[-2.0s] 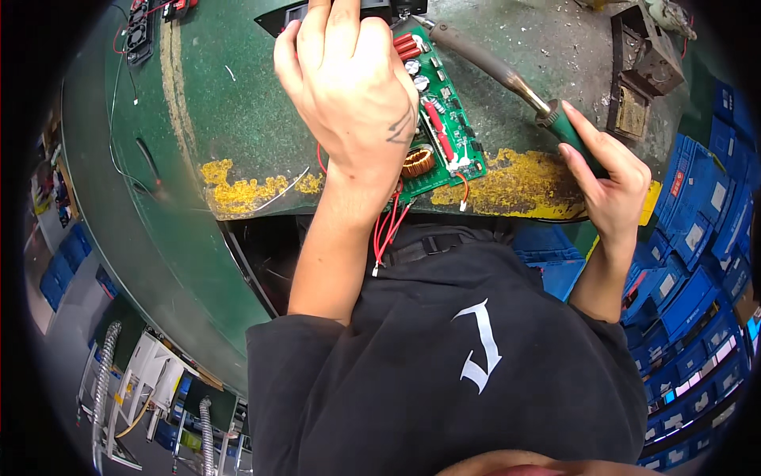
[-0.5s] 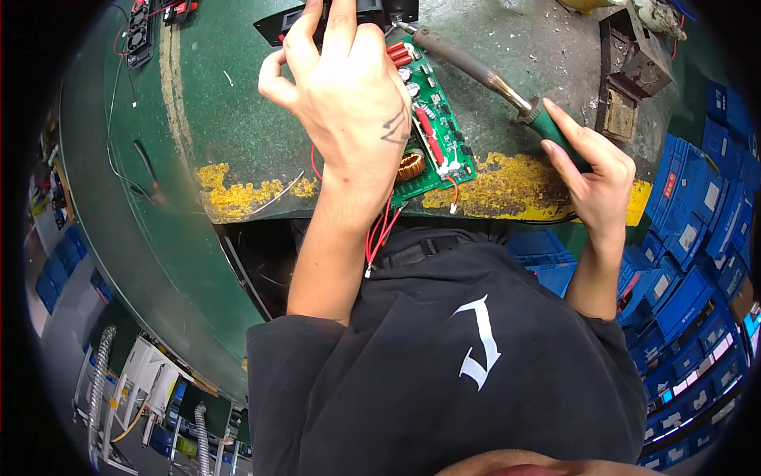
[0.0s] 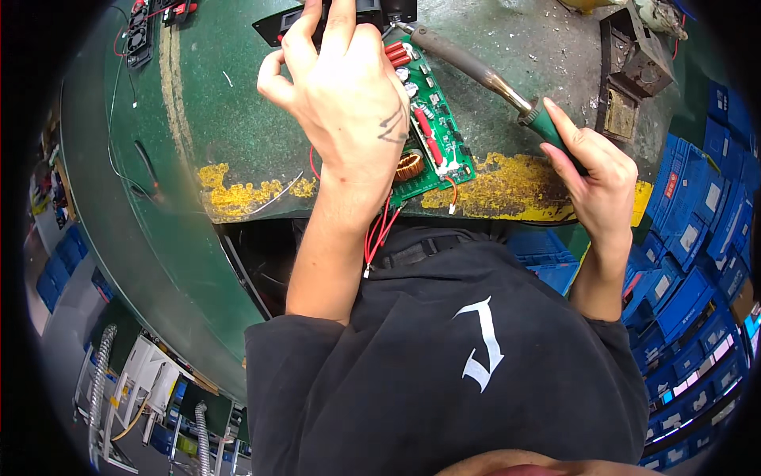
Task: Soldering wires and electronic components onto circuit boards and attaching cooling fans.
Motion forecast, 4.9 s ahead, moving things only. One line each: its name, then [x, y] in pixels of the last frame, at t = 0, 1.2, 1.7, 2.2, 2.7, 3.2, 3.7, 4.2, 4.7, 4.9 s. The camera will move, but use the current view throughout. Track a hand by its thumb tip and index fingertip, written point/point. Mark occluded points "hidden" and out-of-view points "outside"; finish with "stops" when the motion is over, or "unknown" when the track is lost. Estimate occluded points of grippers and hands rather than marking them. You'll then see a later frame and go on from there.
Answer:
soldering iron with green handle: [505, 92] [506, 93] [504, 93] [503, 93] [503, 92] [504, 92] [517, 98] [549, 107] [554, 101] [555, 98]
left hand: [372, 52]/[372, 48] [376, 50]/[374, 48] [375, 50]/[373, 51] [380, 53]/[372, 54] [388, 51]/[375, 55] [384, 52]/[371, 51] stops
right hand: [547, 148]/[549, 103] [545, 147]/[547, 102] [545, 148]/[547, 103] [544, 149]/[546, 104] [541, 147]/[543, 102] [545, 149]/[547, 104] [554, 158]/[560, 113] [569, 170]/[581, 134] [572, 175]/[582, 139] [575, 173]/[584, 136]

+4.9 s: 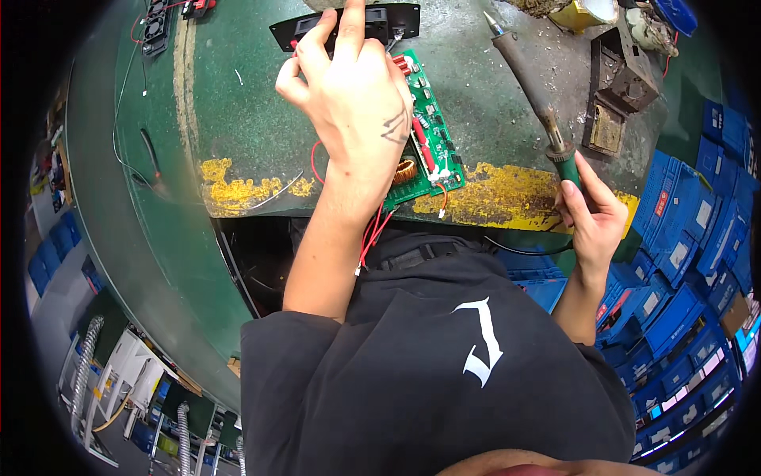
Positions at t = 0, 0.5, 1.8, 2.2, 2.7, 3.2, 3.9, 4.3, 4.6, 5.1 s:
soldering iron with green handle: [545, 113] hidden [552, 103] [555, 96] [571, 95] [549, 86] [419, 69] [403, 65] [401, 59] [388, 75]
green circuit board with black fan panel: [419, 133] [420, 133] [387, 128] [383, 127] [377, 180] [115, 294] [115, 274] [135, 261] [156, 264] [167, 327]
left hand: [385, 64]/[379, 63] [388, 63]/[379, 62] [340, 113]/[331, 108] [354, 101]/[345, 98] [357, 137]/[334, 139] [133, 262]/[117, 283] [90, 283]/[92, 283] [114, 277]/[117, 277] [147, 287]/[149, 289] [181, 260]/[191, 272]

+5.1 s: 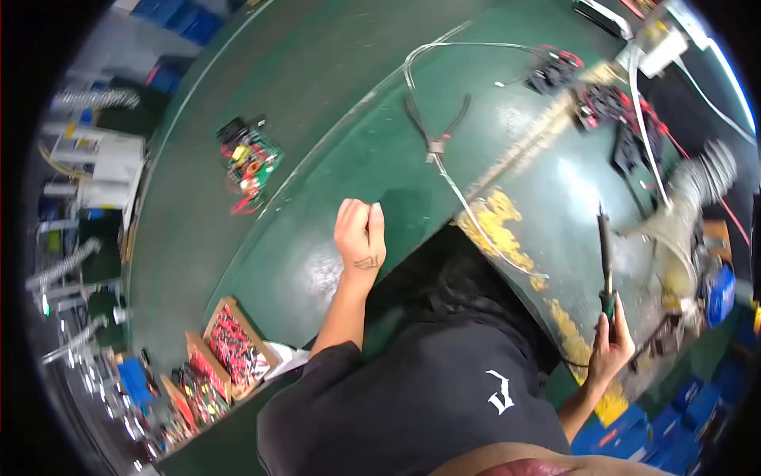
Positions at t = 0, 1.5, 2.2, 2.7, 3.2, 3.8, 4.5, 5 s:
soldering iron with green handle: [606, 271] [610, 312] [618, 311] [610, 307] [605, 325] [600, 342] [598, 326] [624, 335]
green circuit board with black fan panel: hidden hidden outside outside outside outside outside [636, 277]
left hand: [373, 203]/[365, 221] [466, 232]/[482, 229] [470, 237]/[485, 237] [475, 207]/[483, 209] outside outside outside [679, 142]/[651, 166]
right hand: [605, 315]/[620, 295] [594, 335]/[592, 340] [596, 333]/[592, 341] [591, 332]/[589, 336] [586, 345]/[584, 348] [578, 360]/[575, 359] [580, 347]/[583, 345] [594, 354]/[593, 346]

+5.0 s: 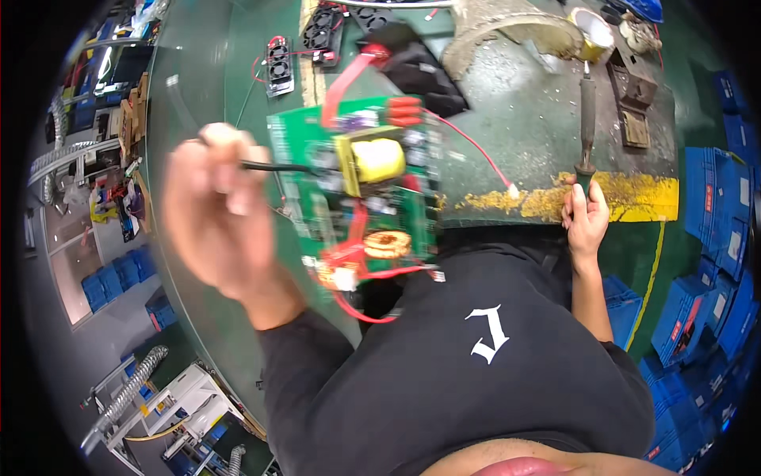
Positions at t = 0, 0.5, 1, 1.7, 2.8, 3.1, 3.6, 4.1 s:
soldering iron with green handle: [586, 137] [600, 143] [598, 137] [606, 150] [559, 128] [551, 121] stops
green circuit board with black fan panel: [363, 178] [475, 158] [457, 164] [452, 175] [462, 169] stops
long silver solder wire: [289, 220] [289, 220] [289, 220] [289, 220] [453, 118] [454, 112] [459, 108] [459, 102]
left hand: [174, 168]/[201, 194] [368, 135]/[370, 159] [381, 138]/[373, 121] [419, 98]/[408, 78] [441, 132]/[443, 112] [441, 129]/[443, 110] [449, 125]/[452, 107] [451, 123]/[454, 103]
right hand: [576, 186]/[569, 179] [589, 186]/[581, 178] [587, 180]/[578, 171] [591, 193]/[582, 183] [599, 161]/[589, 128] [590, 150]/[578, 117] stops

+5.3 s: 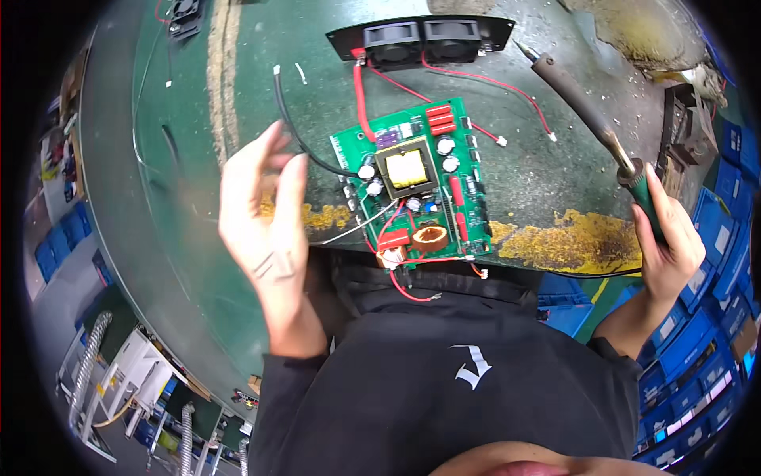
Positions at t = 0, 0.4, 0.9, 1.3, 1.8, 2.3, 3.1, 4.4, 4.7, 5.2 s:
soldering iron with green handle: [606, 137] [619, 146] [633, 148] [638, 159] [635, 168] [627, 177] [634, 188] [574, 183] stops
green circuit board with black fan panel: [414, 178] [440, 172] [445, 172] [445, 176] [456, 178] [462, 182] [462, 184] [469, 184] [466, 184] [472, 187]
left hand: [296, 162]/[281, 136] [414, 110]/[414, 96] [447, 105]/[458, 94] [445, 101]/[458, 90] [447, 101]/[449, 88] [468, 109]/[473, 92] [485, 98]/[503, 66] [469, 103]/[493, 62] [467, 105]/[465, 52] [469, 108]/[497, 61]
right hand: [637, 206]/[648, 169] [641, 209]/[655, 177] [648, 215]/[667, 185] [647, 223]/[668, 194] [645, 237]/[665, 208] [637, 242]/[656, 212] [643, 250]/[662, 222] [604, 244]/[618, 208] stops

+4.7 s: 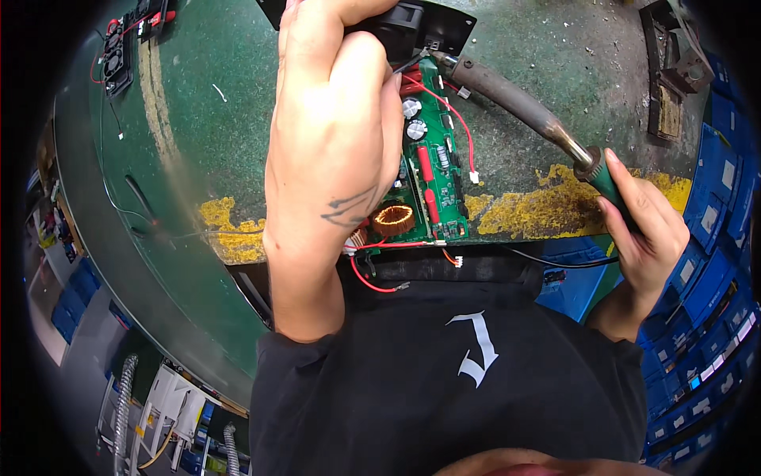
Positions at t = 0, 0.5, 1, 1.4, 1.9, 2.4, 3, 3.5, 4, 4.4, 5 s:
soldering iron with green handle: [554, 131] [554, 131] [553, 132] [552, 139] [547, 144] [546, 141] [545, 145] [545, 146] [546, 142] [558, 153] [606, 141]
left hand: [389, 70]/[371, 11] [386, 72]/[400, 8] [397, 89]/[411, 26] [411, 78]/[398, 27] [397, 79]/[402, 39] [399, 77]/[401, 33] [403, 75]/[406, 34] [401, 73]/[400, 37] [401, 75]/[399, 35] [398, 82]/[404, 39] [404, 63]/[386, 25]
right hand: [602, 201]/[610, 154] [606, 200]/[613, 153] [602, 202]/[611, 153] [595, 215]/[606, 162] [594, 219]/[601, 175] [585, 213]/[597, 173] [590, 221]/[599, 176] [586, 225]/[598, 174] [585, 217]/[599, 173] [594, 226]/[612, 186] [608, 207]/[628, 176]

